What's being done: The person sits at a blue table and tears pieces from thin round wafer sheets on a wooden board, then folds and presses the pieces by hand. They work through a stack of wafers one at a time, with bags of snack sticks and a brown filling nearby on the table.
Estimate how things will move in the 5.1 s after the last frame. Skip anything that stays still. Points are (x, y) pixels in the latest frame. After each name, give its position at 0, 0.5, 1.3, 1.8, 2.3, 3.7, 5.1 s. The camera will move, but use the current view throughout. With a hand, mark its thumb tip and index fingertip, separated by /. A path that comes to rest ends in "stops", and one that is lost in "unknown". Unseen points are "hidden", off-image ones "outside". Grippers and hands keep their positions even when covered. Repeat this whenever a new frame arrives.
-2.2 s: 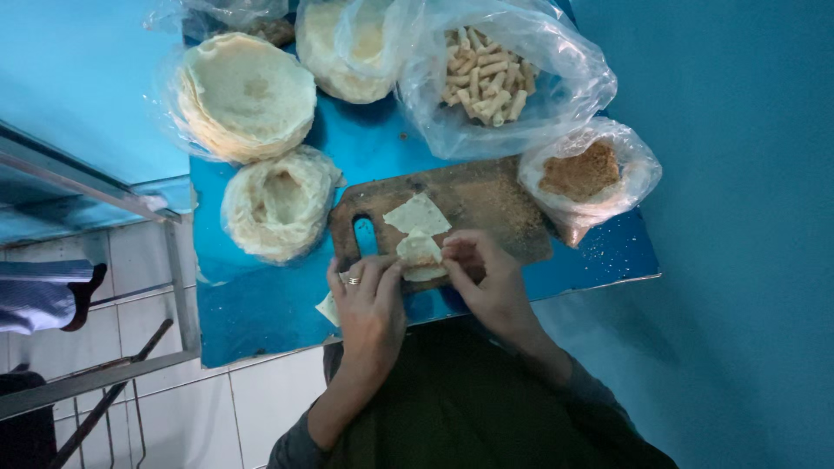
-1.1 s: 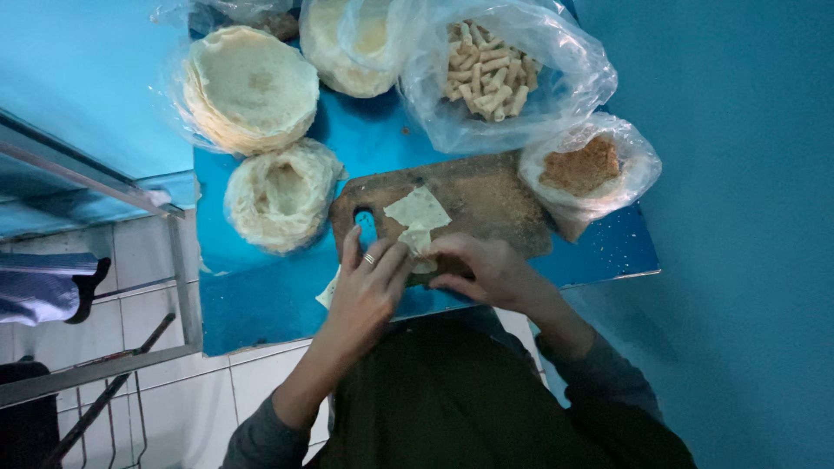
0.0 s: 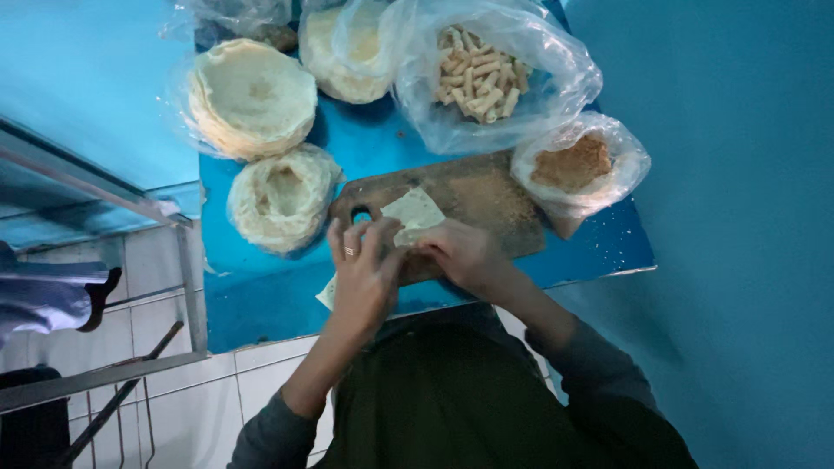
wafer piece with brown filling: (408, 238) (427, 246) (431, 233) (433, 234) (437, 252) (428, 200) (420, 261)
triangular wafer piece: (413, 208) (413, 208) (413, 208) (413, 208) (413, 208) (428, 183) (419, 249)
left hand: (400, 263)/(402, 248) (414, 271)/(418, 253) (425, 256)/(421, 242) (429, 247)/(424, 237) (427, 272)/(431, 260) (406, 207)/(401, 191) (400, 260)/(392, 253)
right hand: (421, 254)/(420, 242) (440, 263)/(440, 245) (444, 246)/(444, 231) (445, 239)/(445, 224) (449, 265)/(451, 247) (456, 193)/(448, 167) (428, 252)/(433, 241)

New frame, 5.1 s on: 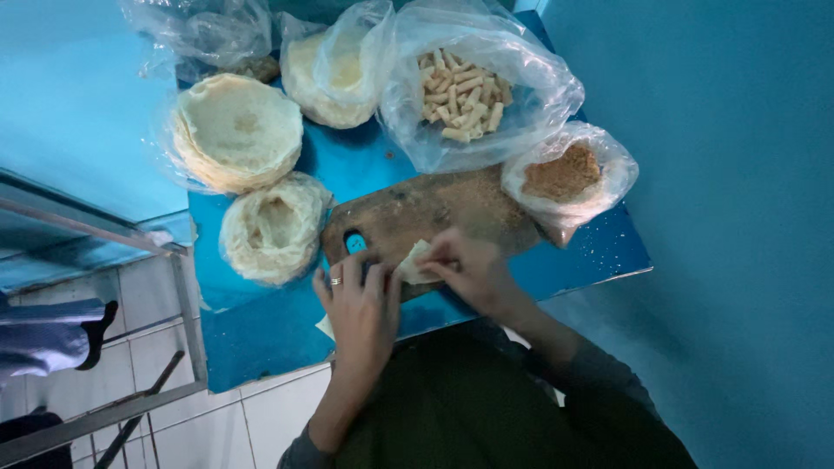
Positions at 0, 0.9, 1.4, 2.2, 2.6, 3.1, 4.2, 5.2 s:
wafer piece with brown filling: (417, 275) (430, 275) (429, 269) (426, 265) (423, 264) (419, 265) (413, 255) (454, 137)
triangular wafer piece: (414, 262) (424, 258) (425, 254) (427, 250) (422, 252) (420, 258) hidden hidden
left hand: (395, 275)/(386, 268) (414, 275)/(414, 257) (420, 286)/(419, 273) (416, 278)/(416, 258) (412, 264)/(406, 256) (415, 274)/(409, 265) (403, 263)/(402, 250) (300, 327)/(285, 307)
right hand: (425, 264)/(429, 252) (447, 271)/(454, 242) (444, 280)/(440, 260) (438, 281)/(436, 259) (433, 274)/(424, 253) (432, 266)/(430, 252) (425, 257)/(423, 250) (466, 141)/(466, 126)

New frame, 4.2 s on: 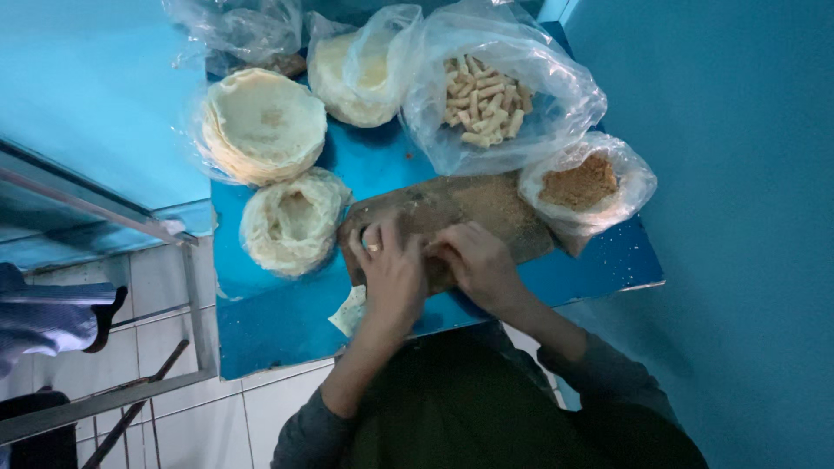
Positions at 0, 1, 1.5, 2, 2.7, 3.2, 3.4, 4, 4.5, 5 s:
wafer piece with brown filling: (427, 248) (479, 126) hidden hidden hidden hidden hidden hidden hidden hidden
torn wafer scrap: (348, 311) (348, 311) (348, 311) (353, 288) (501, 172) outside outside outside outside outside
left hand: (417, 256)/(416, 242) (309, 313)/(295, 291) (297, 308)/(289, 300) (287, 330)/(279, 321) (305, 294)/(287, 280) (310, 272)/(272, 259) (314, 271)/(274, 256) (330, 272)/(286, 254) (340, 273)/(295, 257) (258, 249)/(224, 227)
right hand: (440, 250)/(439, 242) (491, 130)/(492, 115) (415, 235)/(411, 205) (373, 314)/(360, 295) (510, 192)/(507, 181) outside outside outside outside (281, 112)/(258, 75)

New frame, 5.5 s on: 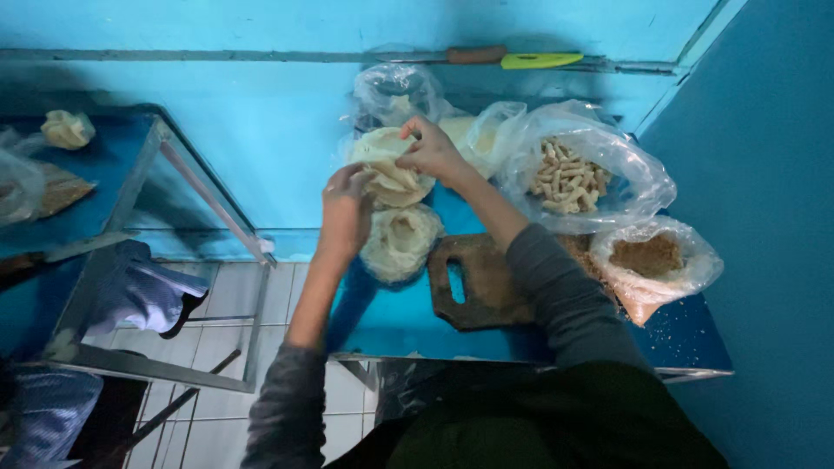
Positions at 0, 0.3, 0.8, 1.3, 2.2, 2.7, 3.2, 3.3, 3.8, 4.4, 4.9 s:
wooden cutting board: (495, 283) (495, 283) (495, 283) (495, 283) (495, 283) (495, 283) (495, 283) (495, 283) (495, 283) (534, 258) (537, 205)
small stack of round wafers: (387, 154) (397, 153) (411, 123) (423, 75) (583, 177) (397, 262) (397, 296) (480, 312) (696, 289) (648, 227) (589, 266)
small bag of pale dough: (400, 242) (400, 242) (400, 242) (400, 242) (416, 225) (436, 207) stops
left hand: (379, 185)/(381, 160) (377, 189)/(386, 179) (392, 187)/(389, 181) (388, 178)/(378, 162) (401, 216)/(370, 216) (369, 265)/(352, 239) (347, 291)/(272, 277) (360, 301)/(286, 283) (440, 288)/(414, 259) (504, 324)/(490, 289) (480, 277)/(476, 249)
right hand: (377, 159)/(384, 124) (392, 134)/(404, 97) (410, 89)/(431, 54) (442, 31)/(454, 4) (648, 177)/(645, 141) (431, 230)/(430, 207) (410, 290)/(395, 236) (483, 304)/(459, 261) (712, 288)/(723, 238) (696, 210)/(724, 163) (634, 249)/(648, 216)

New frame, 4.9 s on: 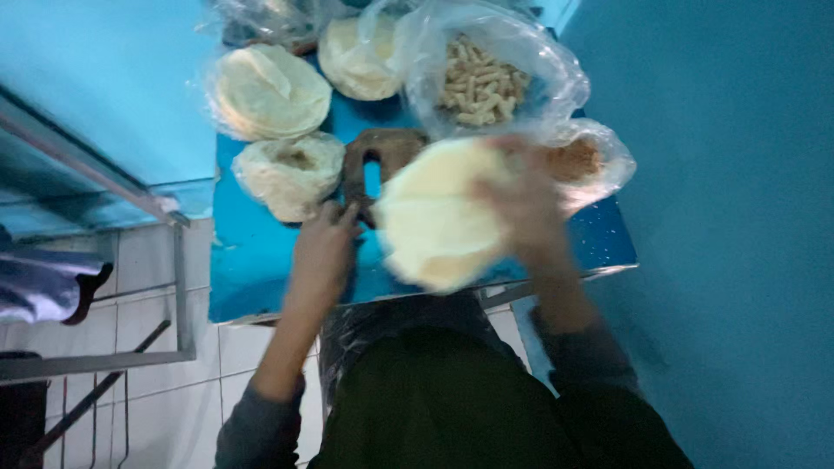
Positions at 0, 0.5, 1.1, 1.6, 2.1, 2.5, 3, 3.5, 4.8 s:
wooden cutting board: (397, 159) (439, 183) (439, 183) (404, 159) (452, 141) (452, 141) (452, 141) (452, 141) (423, 175)
small stack of round wafers: (446, 215) (558, 205) (446, 181) (432, 222) (461, 214) (376, 249) (382, 255) (391, 243) (482, 178)
clear bag of snack sticks: (495, 73) (495, 73) (495, 73) (495, 73) (495, 73) (497, 76) outside (520, 54) (512, 33)
left hand: (359, 234)/(353, 207) (303, 290)/(301, 269) (305, 276)/(285, 252) (376, 254)/(380, 225) (398, 266)/(361, 216) (382, 264)/(349, 221) (384, 271)/(348, 225) (386, 254)/(365, 210) (408, 240)/(382, 190)
right hand: (480, 195)/(495, 160) (561, 210)/(571, 183) (460, 161)/(462, 141) (451, 194)/(443, 178) (475, 194)/(470, 179) (470, 158)/(479, 120) outside (547, 120)/(541, 74) (490, 176)/(503, 116)

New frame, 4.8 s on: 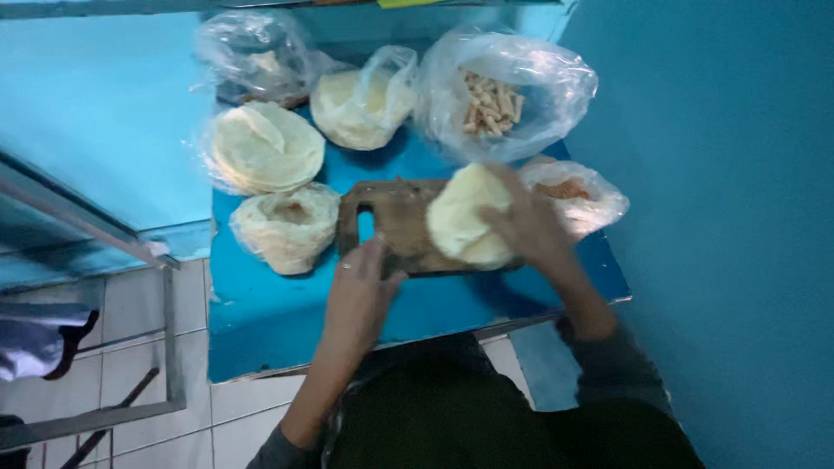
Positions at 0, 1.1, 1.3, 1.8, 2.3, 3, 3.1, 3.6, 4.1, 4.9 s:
wooden cutting board: (420, 227) (303, 218) stops
small stack of round wafers: (472, 216) (296, 316) (276, 318) (263, 311) (283, 273) (262, 321) (265, 322) (244, 310) (255, 318) (252, 310)
single round wafer sheet: hidden hidden hidden hidden hidden hidden (226, 303) (277, 310) (349, 220) (380, 169)
left hand: (404, 278)/(376, 231) (247, 353)/(226, 323) (220, 352)/(204, 324) (239, 390)/(214, 378) (240, 356)/(220, 323) (221, 345)/(191, 328) (221, 344)/(201, 333) (262, 321)/(261, 300) (253, 338)/(245, 326) (351, 207)/(359, 194)
right hand: (480, 213)/(488, 157) (346, 296)/(343, 243) (314, 338)/(300, 316) (285, 394)/(236, 358) (302, 213)/(291, 209) (264, 297)/(226, 275) (254, 297)/(229, 283) (272, 349)/(255, 284) (363, 201)/(357, 170) (424, 190)/(414, 185)

